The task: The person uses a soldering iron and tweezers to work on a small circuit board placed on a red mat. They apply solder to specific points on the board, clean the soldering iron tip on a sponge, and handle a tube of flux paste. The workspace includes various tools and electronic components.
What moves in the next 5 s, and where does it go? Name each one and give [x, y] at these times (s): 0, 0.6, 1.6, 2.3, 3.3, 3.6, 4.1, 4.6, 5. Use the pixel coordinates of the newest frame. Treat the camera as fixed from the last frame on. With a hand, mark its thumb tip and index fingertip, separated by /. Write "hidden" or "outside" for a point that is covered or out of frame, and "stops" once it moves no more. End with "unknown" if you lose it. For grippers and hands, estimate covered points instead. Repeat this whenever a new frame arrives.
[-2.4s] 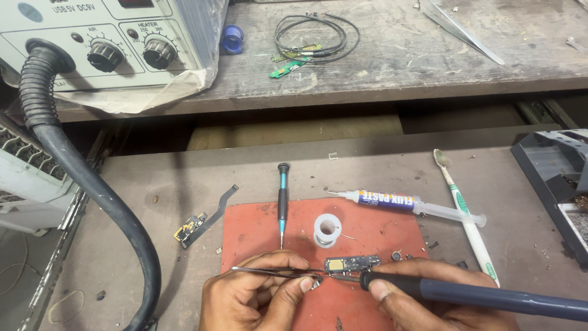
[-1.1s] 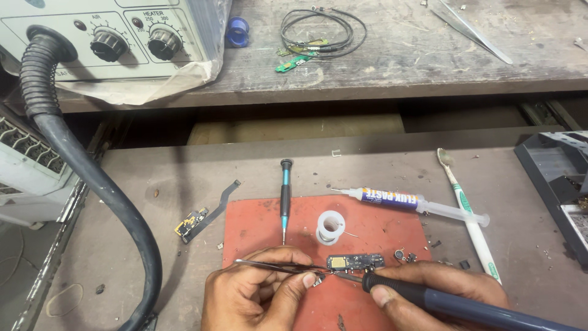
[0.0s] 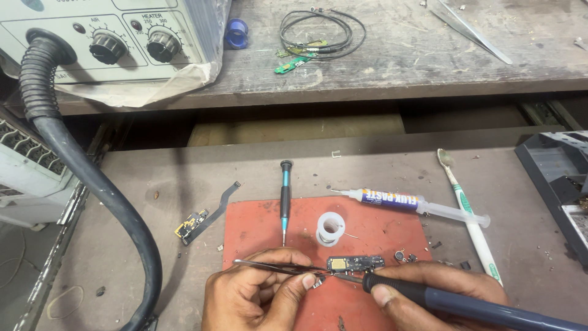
blue-handled soldering iron: [435, 300] [435, 299] [434, 297] [433, 301] [430, 313] [430, 314] [428, 316] [421, 326] [419, 327]
right hand: [385, 296]/[392, 281] [385, 298]/[391, 280] [387, 294]/[391, 280] [382, 293]/[388, 275] [380, 308]/[385, 281] [382, 311]/[386, 283] [382, 314]/[385, 284] [370, 313]/[375, 291] [372, 317]/[372, 292]

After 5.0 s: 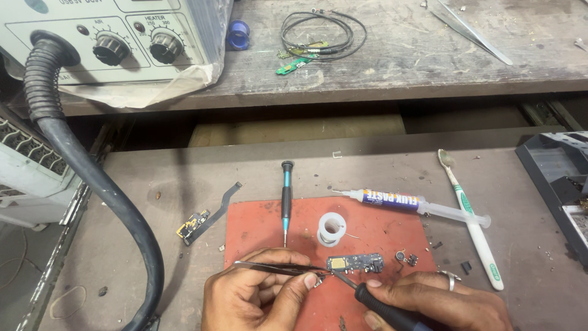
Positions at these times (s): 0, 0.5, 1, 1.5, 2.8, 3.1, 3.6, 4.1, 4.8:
blue-handled soldering iron: [421, 327] [418, 327] [420, 328] [421, 327] [425, 326] [425, 327] [424, 327] [427, 321] [431, 314]
right hand: [373, 317]/[373, 292] [375, 321]/[375, 294] [373, 318]/[375, 293] [375, 319]/[376, 295] [378, 320]/[381, 287] [377, 314]/[382, 287] [377, 313]/[378, 288] [380, 310]/[385, 284] [384, 304]/[387, 282]

